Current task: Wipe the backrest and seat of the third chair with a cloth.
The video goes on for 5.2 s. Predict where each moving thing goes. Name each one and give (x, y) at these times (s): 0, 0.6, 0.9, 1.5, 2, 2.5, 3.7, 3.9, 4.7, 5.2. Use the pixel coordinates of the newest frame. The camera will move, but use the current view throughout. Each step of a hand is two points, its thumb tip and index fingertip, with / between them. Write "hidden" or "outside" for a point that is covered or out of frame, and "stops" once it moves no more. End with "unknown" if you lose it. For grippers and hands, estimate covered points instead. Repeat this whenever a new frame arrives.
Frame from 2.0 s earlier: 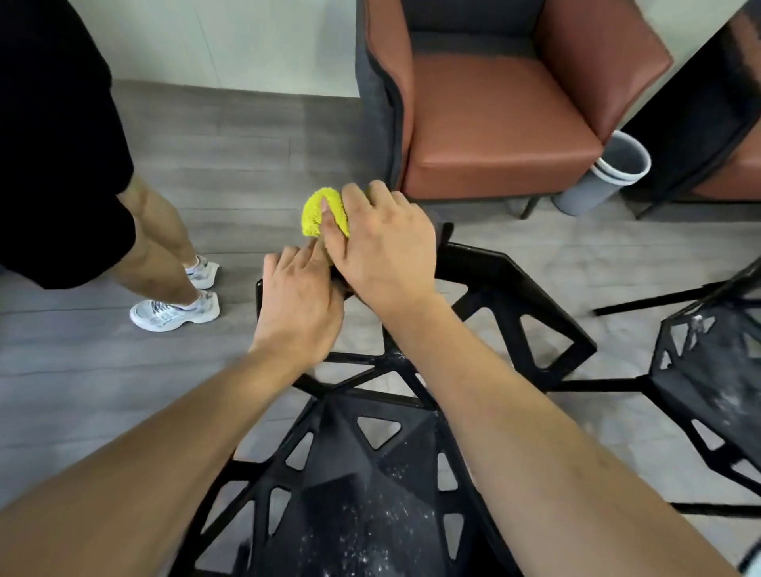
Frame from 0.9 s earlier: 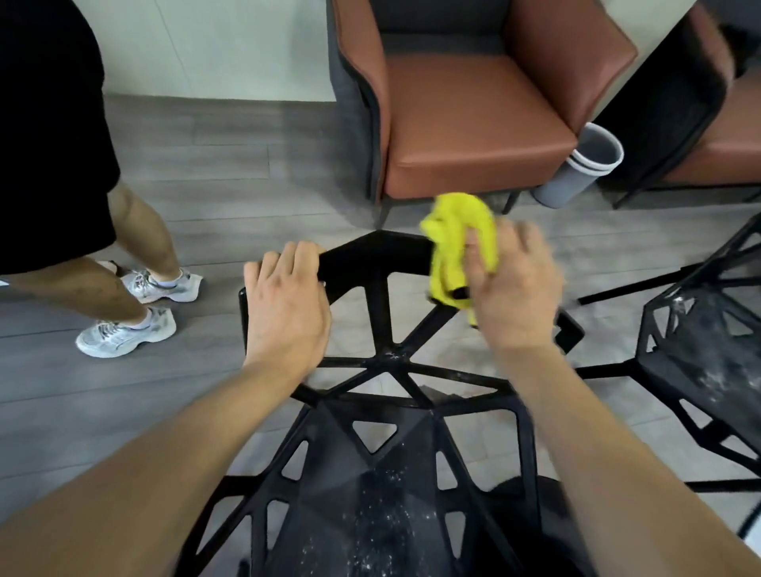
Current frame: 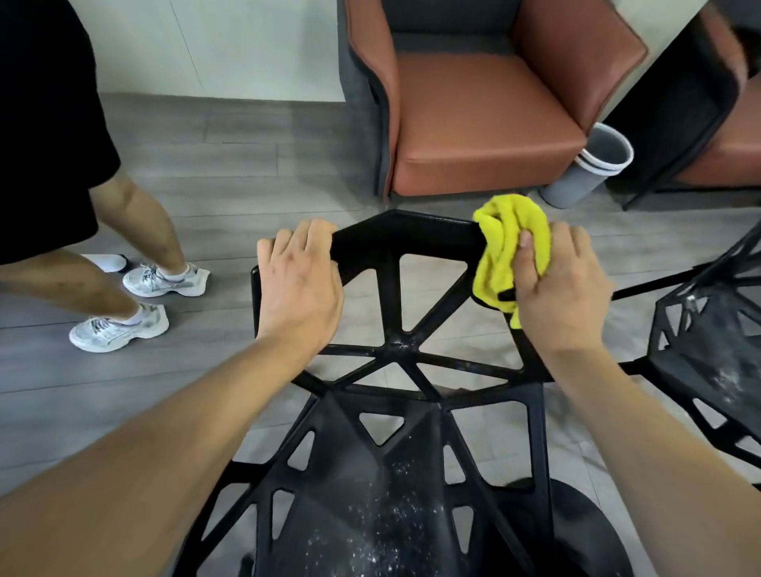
yellow cleaning cloth: (510, 252) (361, 227) (400, 225) (235, 299) (460, 235) (534, 273) (399, 283) (405, 331) (427, 356) (426, 359)
left hand: (313, 263)/(326, 247) (267, 310)/(256, 262) (271, 369)/(252, 319) (268, 354)/(271, 332) (274, 360)/(277, 327) (281, 359)/(279, 330) (342, 352)/(351, 340) (348, 358)/(349, 347) (359, 359)/(349, 347) (359, 359)/(350, 348)
right hand: (530, 231)/(544, 245) (367, 197)/(396, 193) (404, 191)/(436, 197) (251, 279)/(251, 276) (481, 203)/(511, 201) (577, 252)/(589, 273) (405, 309)/(390, 280) (414, 346)/(400, 331) (442, 375)/(427, 354) (439, 377)/(427, 356)

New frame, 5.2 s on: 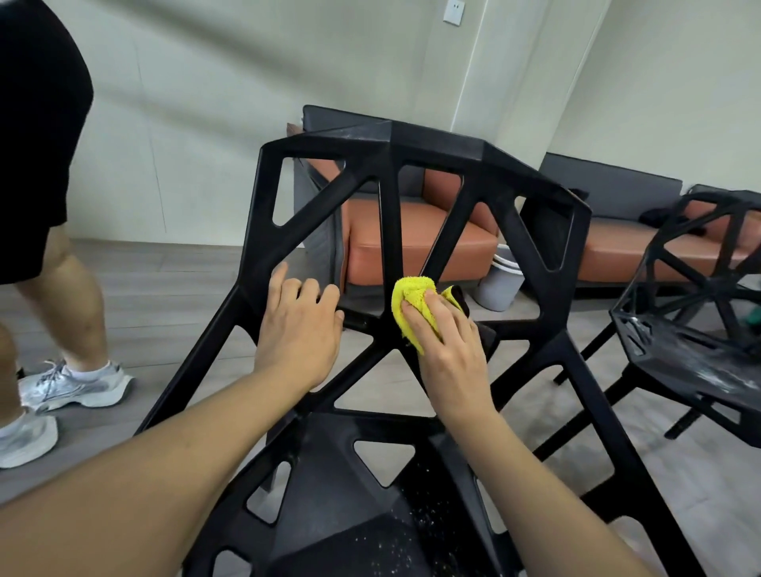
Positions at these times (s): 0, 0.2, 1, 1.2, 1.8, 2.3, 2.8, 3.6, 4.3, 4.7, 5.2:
yellow cleaning cloth: (415, 307) (441, 257) (371, 313) (358, 310) (388, 330) (373, 318) (433, 298) (518, 327) (476, 294) (404, 281) (404, 295)
left hand: (340, 309)/(327, 307) (340, 309)/(326, 307) (265, 325)/(282, 262) (219, 345)/(224, 289) (219, 343)/(215, 285) (215, 346)/(215, 297) (356, 336)/(364, 294) (369, 333)/(362, 320) (361, 342)/(367, 317) (360, 334)/(366, 321) (358, 334)/(368, 314)
right hand: (434, 331)/(416, 300) (462, 291)/(442, 254) (384, 343)/(370, 307) (371, 342)/(354, 302) (407, 357)/(376, 338) (390, 347)/(361, 321) (450, 323)/(426, 291) (530, 346)/(529, 304) (484, 299)/(474, 260) (416, 282)/(416, 249) (424, 317)/(407, 281)

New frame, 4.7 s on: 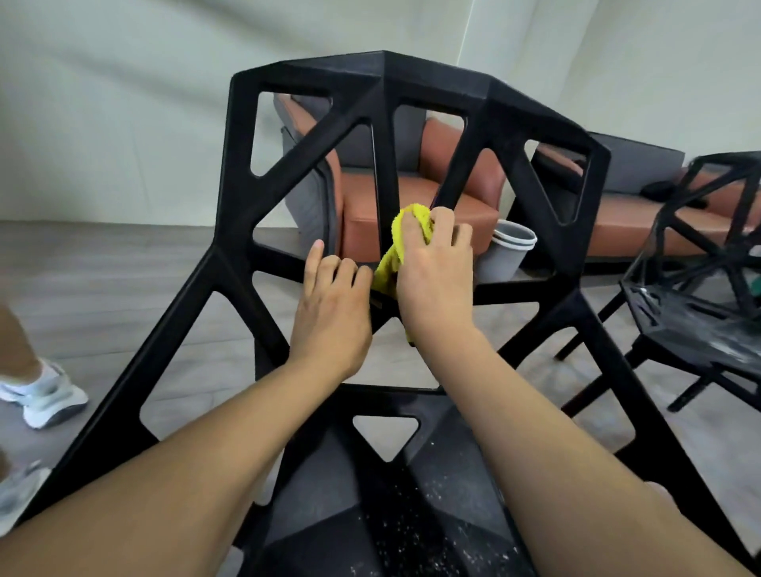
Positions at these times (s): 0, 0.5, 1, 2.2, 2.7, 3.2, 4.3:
yellow cleaning cloth: (403, 243) (404, 259) (511, 282) (435, 301) (396, 261) (301, 362) (190, 254)
left hand: (356, 304)/(362, 289) (353, 304)/(364, 281) (354, 304)/(363, 282) (345, 298)/(369, 264) (179, 322)/(170, 251) (180, 313)/(179, 268) (100, 383)/(98, 412)
right hand: (418, 243)/(416, 206) (426, 283)/(408, 243) (528, 294)/(517, 267) (428, 293)/(434, 269) (403, 292)/(400, 261) (311, 381)/(304, 348) (200, 275)/(195, 239)

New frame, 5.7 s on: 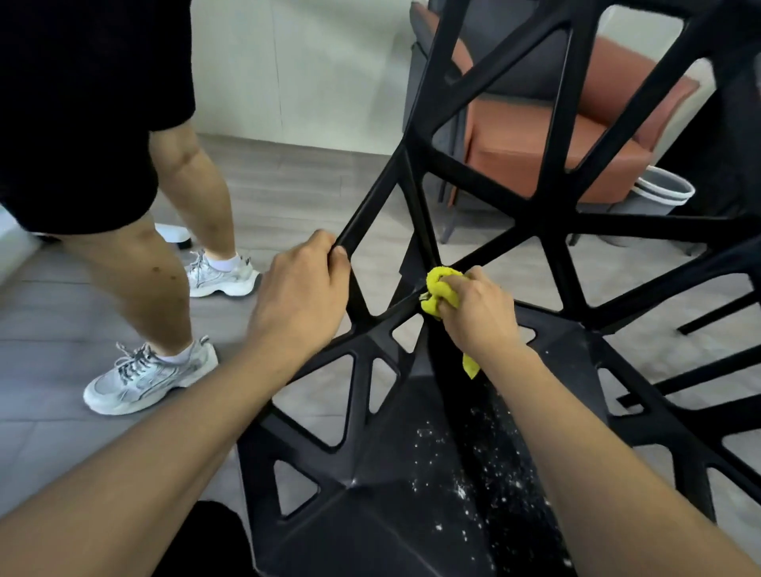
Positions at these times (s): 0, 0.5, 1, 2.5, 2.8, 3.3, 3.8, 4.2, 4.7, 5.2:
yellow cleaning cloth: (442, 295) (341, 364) (439, 295) (460, 353) (557, 396) (399, 430) (522, 503) (393, 526) (410, 495) (572, 421)
left hand: (337, 242)/(335, 262) (333, 240)/(331, 268) (364, 257)/(361, 205) (423, 367)/(415, 325) (421, 365)/(414, 337) (416, 349)/(420, 355) (431, 364)/(430, 364) (431, 355)/(430, 373) (430, 380)/(424, 379) (471, 395)/(470, 350)
right hand: (443, 299)/(444, 286) (330, 374)/(348, 358) (443, 296)/(450, 286) (453, 368)/(456, 344) (560, 409)/(555, 381) (382, 434)/(392, 417) (528, 520)/(525, 486) (382, 566)/(406, 513) (404, 530)/(413, 483) (574, 435)/(572, 409)

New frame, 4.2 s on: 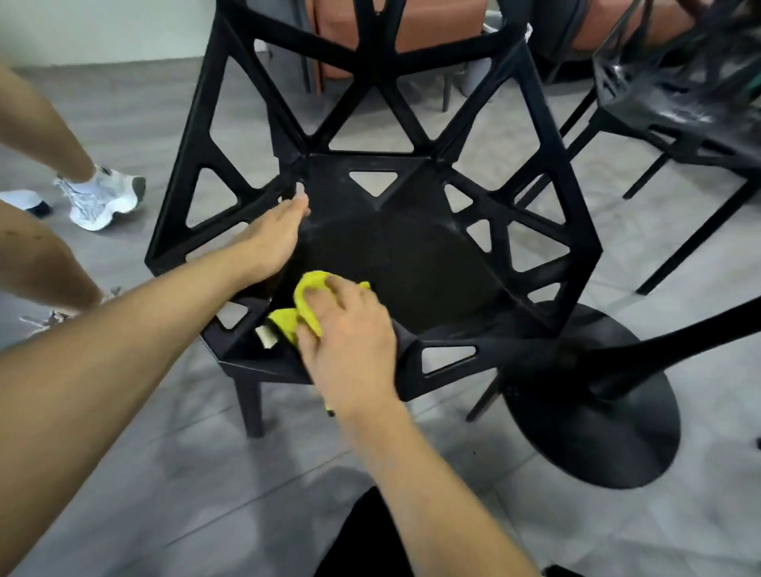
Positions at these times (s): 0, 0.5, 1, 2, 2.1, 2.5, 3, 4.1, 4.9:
yellow cleaning cloth: (306, 307) (314, 289) (427, 224) (306, 156) (378, 151) (323, 134) (376, 151) (369, 182) (284, 242)
left hand: (303, 197)/(314, 219) (308, 215)/(310, 224) (351, 226)/(344, 196) (348, 225)/(342, 192) (348, 224)/(342, 192) (350, 224)/(342, 192) (350, 225)/(344, 192) (339, 224)/(327, 188) (277, 274)/(276, 259)
right hand: (304, 327)/(314, 300) (315, 309)/(315, 283) (429, 232)/(426, 216) (318, 154)/(313, 151) (324, 153)/(321, 152) (332, 148)/(326, 133) (317, 152)/(314, 152) (367, 177)/(365, 164) (291, 266)/(276, 246)

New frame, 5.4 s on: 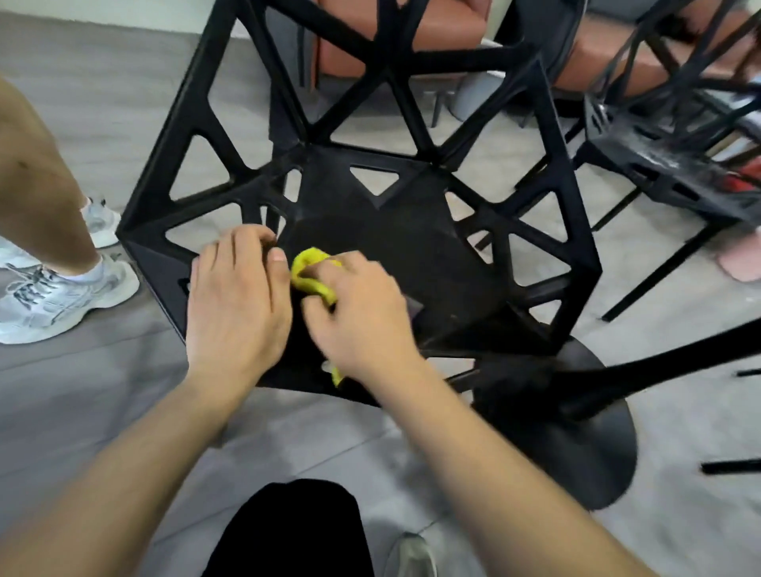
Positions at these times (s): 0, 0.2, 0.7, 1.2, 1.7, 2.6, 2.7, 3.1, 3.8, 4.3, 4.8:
yellow cleaning cloth: (314, 275) (370, 286) (370, 296) (468, 255) (414, 162) (261, 165) (261, 177) (232, 212) (178, 208) (293, 168) (320, 149)
left hand: (272, 253)/(266, 246) (283, 255)/(268, 257) (337, 268)/(331, 258) (419, 270)/(414, 240) (419, 266)/(416, 235) (308, 319)/(298, 292) (307, 320)/(300, 296) (172, 308)/(183, 290) (145, 199)/(119, 159) (335, 253)/(328, 227) (354, 262)/(342, 230)
right hand: (315, 297)/(314, 279) (370, 312)/(369, 290) (366, 320)/(357, 294) (471, 282)/(461, 255) (417, 175)/(413, 157) (267, 167)/(254, 141) (260, 179)/(251, 149) (241, 209)/(215, 175) (200, 259)/(154, 208) (309, 149)/(305, 147) (311, 158)/(316, 142)

